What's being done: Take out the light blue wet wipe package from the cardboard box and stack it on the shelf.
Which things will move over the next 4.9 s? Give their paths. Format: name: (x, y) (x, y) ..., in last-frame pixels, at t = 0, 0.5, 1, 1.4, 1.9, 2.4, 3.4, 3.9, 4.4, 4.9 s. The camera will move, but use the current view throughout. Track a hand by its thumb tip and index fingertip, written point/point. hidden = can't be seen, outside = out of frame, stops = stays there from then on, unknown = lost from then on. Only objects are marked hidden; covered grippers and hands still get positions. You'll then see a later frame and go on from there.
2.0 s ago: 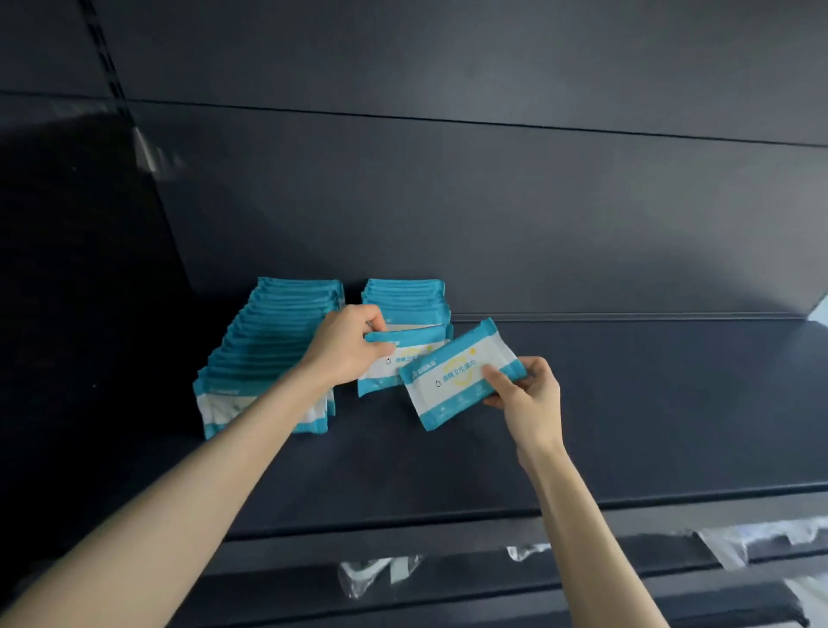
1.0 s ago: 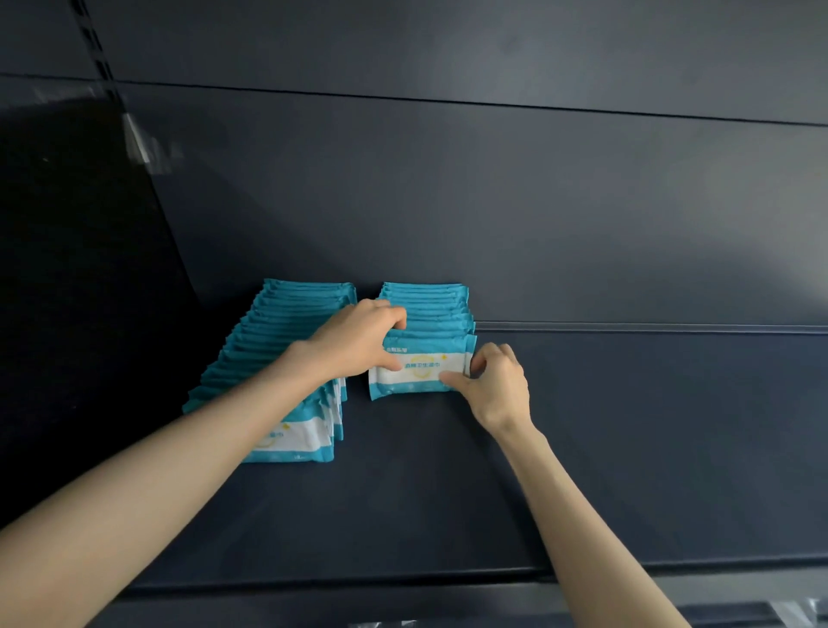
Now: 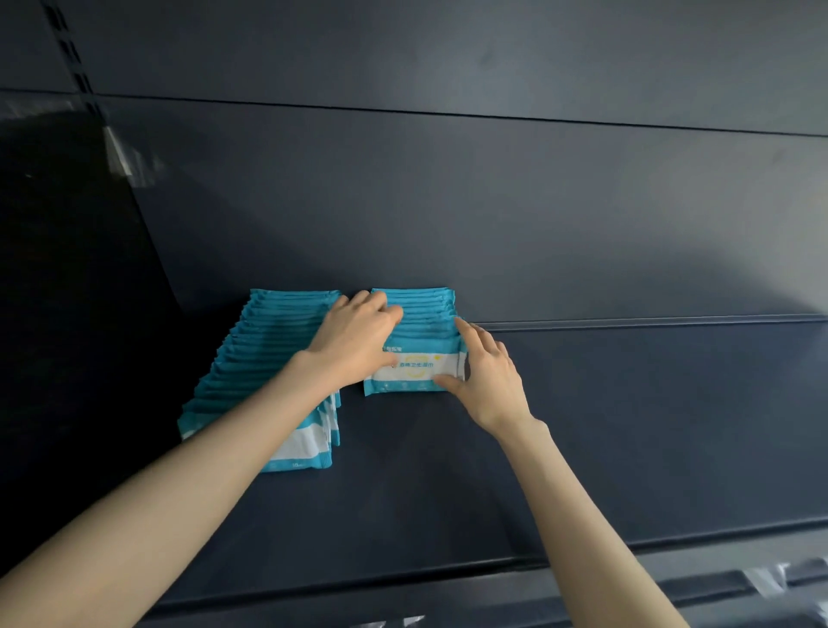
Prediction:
left hand: (404, 352)/(398, 315) (534, 404)/(528, 365) outside outside outside outside outside outside outside outside
right hand: (437, 371)/(458, 314) (598, 423)/(611, 393) outside outside outside outside outside outside outside outside

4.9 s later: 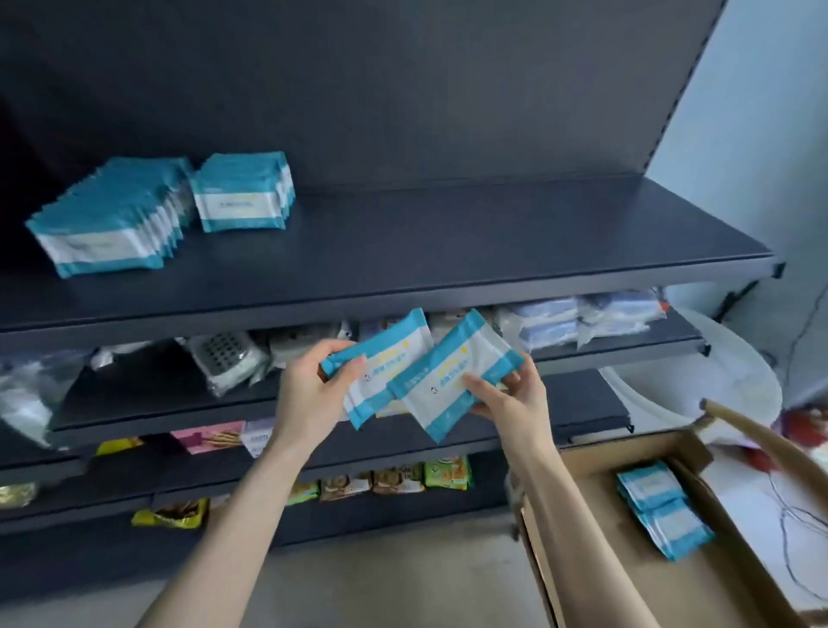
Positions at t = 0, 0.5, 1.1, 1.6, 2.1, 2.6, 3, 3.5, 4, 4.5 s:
light blue wet wipe package: (379, 366) (195, 263) (205, 196) hidden hidden hidden hidden hidden hidden hidden
light blue wet wipe package: (455, 374) (256, 268) (239, 203) (203, 199) (200, 196) (195, 193) (167, 183) hidden hidden hidden
left hand: (363, 357)/(364, 349) (181, 250)/(174, 248) (196, 186)/(187, 180) (202, 195)/(201, 175) (210, 191)/(205, 169) (208, 187)/(199, 160) (234, 179)/(242, 159) (472, 422)/(481, 399) (624, 509)/(641, 485) (669, 463)/(676, 456)
right hand: (465, 376)/(484, 354) (284, 266)/(298, 264) (267, 214)/(274, 202) (231, 210)/(259, 209) (232, 206)/(260, 184) (226, 202)/(263, 184) (288, 196)/(312, 180) (502, 449)/(517, 427) (658, 557)/(676, 550) (715, 495)/(724, 500)

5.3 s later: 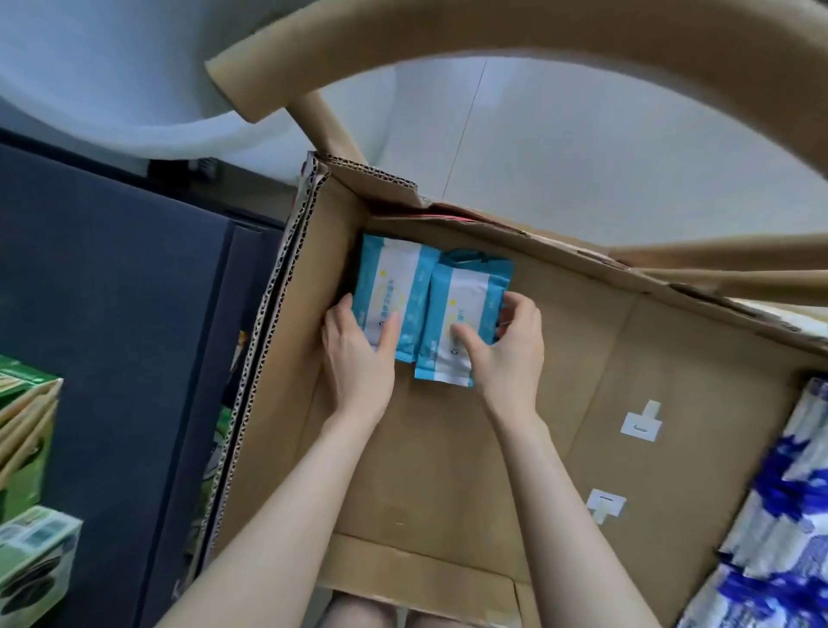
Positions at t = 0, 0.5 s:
light blue wet wipe package: (392, 295) (382, 332)
light blue wet wipe package: (461, 324) (472, 354)
left hand: (393, 310)/(349, 292) (382, 338)/(361, 331)
right hand: (458, 323)/(495, 294) (476, 342)/(487, 349)

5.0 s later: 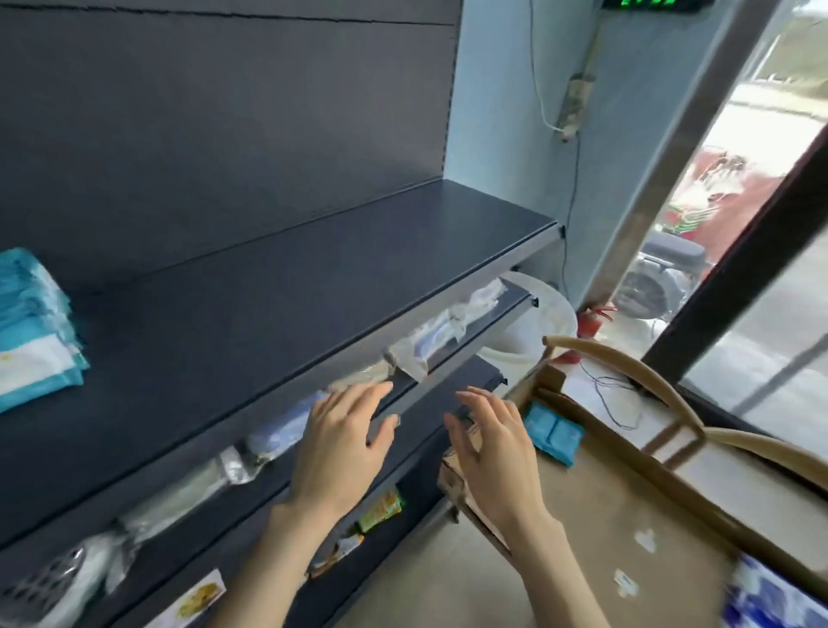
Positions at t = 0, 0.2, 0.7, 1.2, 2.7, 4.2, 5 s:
light blue wet wipe package: (540, 425) (540, 425) (540, 425) (540, 425) (558, 424) (364, 485) outside
light blue wet wipe package: (564, 440) (564, 440) (564, 440) (564, 440) (581, 444) (424, 446) (102, 402)
left hand: (396, 412)/(392, 389) (504, 474)/(499, 446) (608, 439)/(603, 415) (590, 397)/(587, 387) (561, 425)/(561, 423) (362, 467)/(342, 457) outside
right hand: (447, 417)/(450, 393) (544, 473)/(548, 451) (647, 454)/(650, 442) (619, 408)/(622, 409) (579, 438)/(585, 442) (406, 459)/(406, 416) (113, 382)/(124, 367)

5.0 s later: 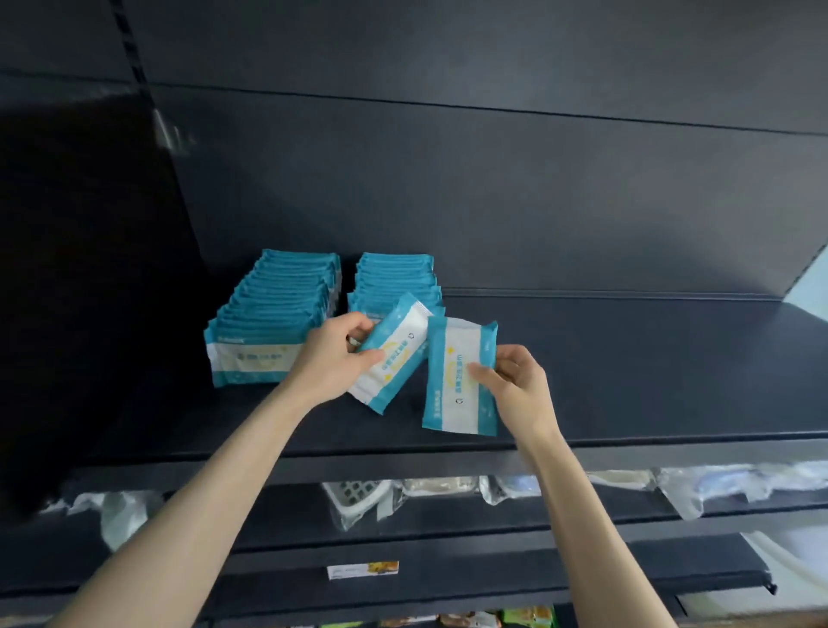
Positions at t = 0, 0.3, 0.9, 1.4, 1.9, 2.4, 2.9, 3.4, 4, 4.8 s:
light blue wet wipe package: (391, 352) (382, 337) (389, 310) (391, 324) hidden hidden hidden hidden hidden hidden
light blue wet wipe package: (461, 375) (455, 351) (449, 341) (423, 343) (395, 342) (395, 338) (388, 337) stops
left hand: (384, 353)/(382, 338) (375, 335)/(375, 295) (369, 311)/(378, 274) (367, 328)/(374, 294) (381, 332)/(372, 295) (386, 323)/(374, 294) (385, 309)/(380, 283) (573, 438)/(574, 403) outside outside
right hand: (471, 364)/(481, 358) (465, 349)/(485, 316) (472, 337)/(485, 327) (443, 347)/(455, 345) (414, 344)/(441, 340) (413, 337)/(439, 315) (426, 328)/(452, 306) (638, 464)/(650, 440) outside outside

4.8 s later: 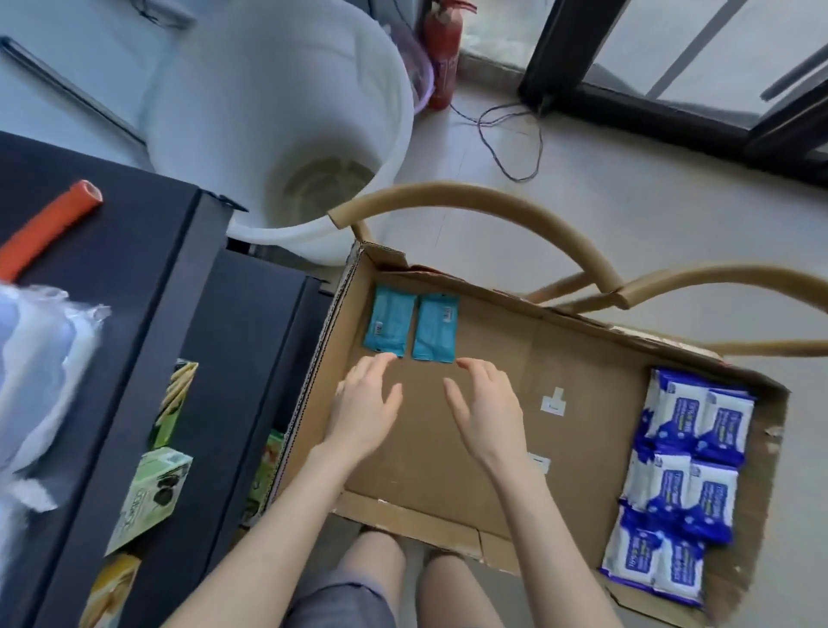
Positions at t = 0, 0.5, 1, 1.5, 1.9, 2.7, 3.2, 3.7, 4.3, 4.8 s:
light blue wet wipe package: (389, 320) (389, 320) (397, 322) (407, 377) (405, 543) hidden hidden hidden hidden hidden
light blue wet wipe package: (436, 328) (436, 328) (436, 325) (448, 379) (449, 540) outside hidden hidden hidden hidden
left hand: (397, 380)/(395, 351) (398, 323)/(367, 312) (404, 327)/(384, 324) (395, 371)/(409, 379) (407, 542)/(410, 503) unknown
right hand: (448, 377)/(457, 358) (433, 326)/(453, 317) (428, 327)/(452, 321) (450, 364)/(436, 369) (457, 521)/(434, 516) unknown

